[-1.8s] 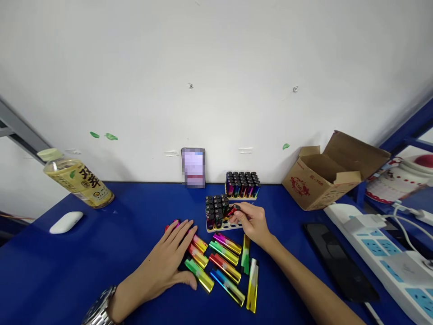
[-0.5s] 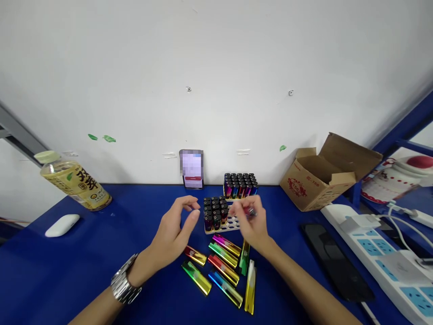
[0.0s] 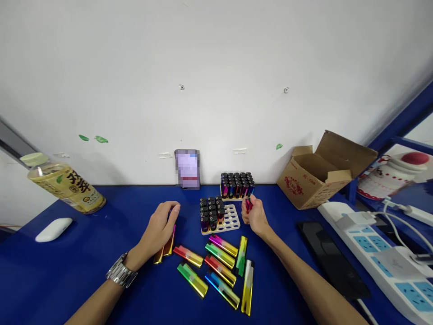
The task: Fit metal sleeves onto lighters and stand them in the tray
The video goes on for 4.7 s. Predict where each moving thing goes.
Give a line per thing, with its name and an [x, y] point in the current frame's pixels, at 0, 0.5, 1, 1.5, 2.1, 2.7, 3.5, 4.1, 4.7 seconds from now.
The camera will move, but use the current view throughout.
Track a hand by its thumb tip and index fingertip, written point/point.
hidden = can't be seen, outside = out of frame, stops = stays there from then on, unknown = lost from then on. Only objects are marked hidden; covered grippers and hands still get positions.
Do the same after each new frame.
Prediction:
pink and gold lighter: [248, 207] [248, 205] [248, 204] [224, 221] stops
green and gold lighter: [242, 255] [242, 255] [242, 255] [242, 255] [242, 255] [242, 250] [254, 208] [253, 207] [231, 201]

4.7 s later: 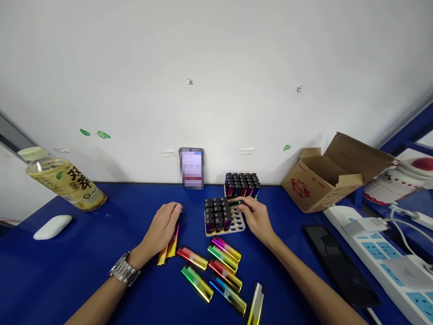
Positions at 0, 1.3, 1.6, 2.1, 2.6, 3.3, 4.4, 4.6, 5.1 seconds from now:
silver and gold lighter: [256, 305] [258, 313] [264, 232] [257, 208] [256, 209] [245, 207] [233, 210] stops
magenta and gold lighter: [227, 248] [227, 248] [227, 248] [227, 248] [227, 248] [227, 248] [225, 249] [229, 248] [253, 209]
right hand: [241, 203]/[233, 202] [273, 307]/[267, 305] [260, 234]/[264, 225] [259, 193]/[252, 212] [255, 199]/[256, 215] [248, 204]/[243, 204] [231, 245]/[233, 246] [237, 251]/[232, 248] [247, 212]/[245, 207]

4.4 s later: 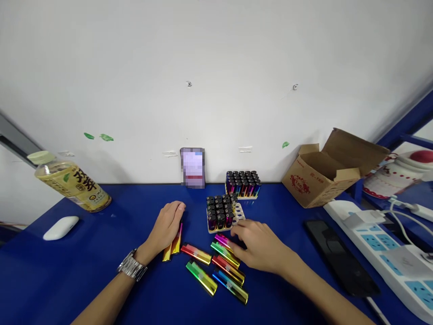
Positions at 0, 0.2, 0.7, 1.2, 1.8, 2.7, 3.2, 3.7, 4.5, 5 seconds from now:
white perforated lighter tray: [225, 215] [225, 215] [225, 215] [225, 215] [225, 215] [225, 215] [225, 215] [225, 215] [226, 216] [213, 213]
magenta and gold lighter: [228, 244] [232, 243] [254, 205] [259, 209] [262, 207] [246, 210] [237, 208] [235, 210] [235, 210] [219, 209]
green and gold lighter: [225, 254] [225, 254] [225, 254] [225, 254] [225, 254] [225, 254] [225, 254] [226, 253] [248, 218] [234, 210]
red and gold lighter: [167, 252] [167, 252] [167, 252] [167, 252] [167, 252] [167, 252] [167, 252] [172, 237] [200, 200] [201, 202]
left hand: [183, 205]/[188, 210] [184, 205]/[187, 210] [183, 205]/[187, 211] [183, 205]/[187, 210] [183, 205]/[187, 210] [183, 205]/[187, 210] [182, 204]/[186, 208] [178, 227]/[168, 238] [206, 192]/[199, 211] [209, 197]/[200, 213]
right hand: [234, 240]/[235, 241] [239, 246]/[235, 243] [248, 208]/[246, 203] [258, 195]/[257, 214] [260, 196]/[260, 211] [245, 207]/[241, 206] [239, 207]/[238, 214] [229, 255]/[232, 253] [243, 211]/[248, 215] [229, 209]/[231, 211]

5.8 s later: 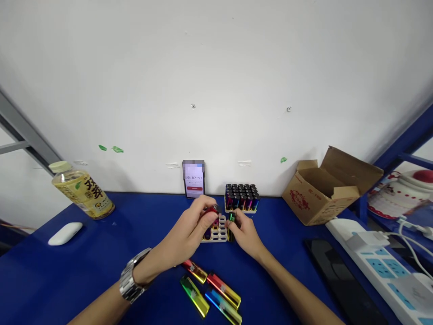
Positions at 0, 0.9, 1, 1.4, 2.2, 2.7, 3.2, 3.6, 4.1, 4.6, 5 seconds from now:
green and gold lighter: [231, 225] [235, 222] [236, 222] [235, 222] [226, 219] [210, 214] [210, 215] [216, 209] [221, 229] [220, 227] [217, 225]
red and gold lighter: [224, 290] [224, 290] [224, 290] [224, 290] [224, 290] [224, 285] [227, 260] [228, 258] [230, 255] [234, 259] [247, 238]
left hand: [216, 210]/[220, 211] [222, 217]/[221, 218] [221, 216]/[221, 218] [224, 220]/[223, 221] [228, 223]/[234, 208] [221, 205]/[211, 224] [219, 209]/[208, 224] [224, 211]/[222, 208] [226, 234]/[226, 232] [223, 228]/[221, 226] [228, 229]/[224, 223]
right hand: [228, 220]/[232, 223] [233, 215]/[237, 218] [233, 216]/[237, 218] [232, 216]/[236, 219] [229, 224]/[230, 212] [218, 281]/[227, 276] [224, 262]/[230, 259] [225, 261]/[232, 260] [227, 258]/[235, 259] [227, 261]/[236, 260] [241, 228]/[246, 234]

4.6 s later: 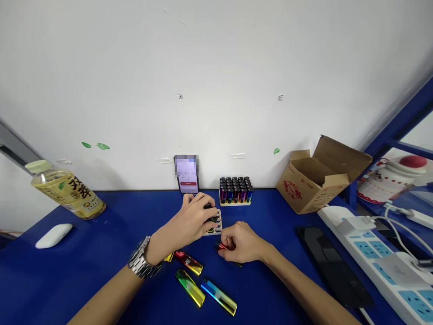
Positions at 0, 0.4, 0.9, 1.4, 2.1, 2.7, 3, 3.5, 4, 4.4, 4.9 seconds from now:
red and gold lighter: [227, 251] [239, 230] [222, 213] [202, 212] [201, 212] [219, 212] [223, 206] [217, 206] stops
pink and gold lighter: [169, 256] [169, 256] [169, 256] hidden hidden hidden [173, 245] [168, 229] [186, 220] [206, 210] [205, 210]
blue and gold lighter: [219, 296] [219, 296] [219, 296] [219, 296] [219, 296] [219, 296] [219, 296] [219, 296] [217, 294] [219, 257] [216, 256]
left hand: [216, 222]/[214, 220] [221, 223]/[217, 217] [226, 217]/[225, 216] [214, 205]/[200, 221] [213, 205]/[200, 221] [213, 237]/[213, 212] [174, 229]/[172, 234] [171, 229]/[165, 232] unknown
right hand: [221, 254]/[230, 252] [233, 221]/[239, 227] [239, 215]/[233, 220] [230, 216]/[228, 226] [227, 219]/[229, 228] [228, 210]/[229, 209] [226, 205]/[225, 204] [218, 204]/[215, 201] [217, 307]/[225, 281] [222, 264]/[224, 255] [214, 260]/[222, 253]

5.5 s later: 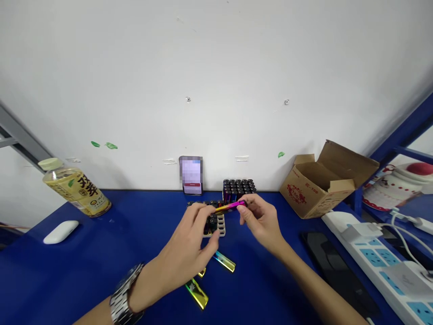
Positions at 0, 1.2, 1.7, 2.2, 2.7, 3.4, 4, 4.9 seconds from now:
pink and gold lighter: [230, 206] [220, 213] [220, 213] [220, 213] [220, 213] hidden hidden hidden
red and gold lighter: [201, 272] [203, 228] [202, 213] [202, 212] [201, 214] [219, 227] [223, 215] [221, 216]
green and gold lighter: [196, 291] [196, 291] [196, 291] [196, 291] [196, 291] [196, 291] [195, 288] [196, 214]
left hand: [216, 230]/[219, 218] [200, 221]/[206, 217] [213, 202]/[208, 197] [212, 206]/[202, 198] [210, 208]/[201, 205] [225, 245]/[223, 217] [179, 286]/[188, 279] [197, 208]/[204, 209]
right hand: [238, 207]/[238, 208] [218, 254]/[229, 253] [218, 262]/[228, 260] [218, 262]/[229, 260] [218, 261]/[228, 260] [220, 227]/[222, 227] [230, 217]/[226, 219] [222, 228]/[224, 226]

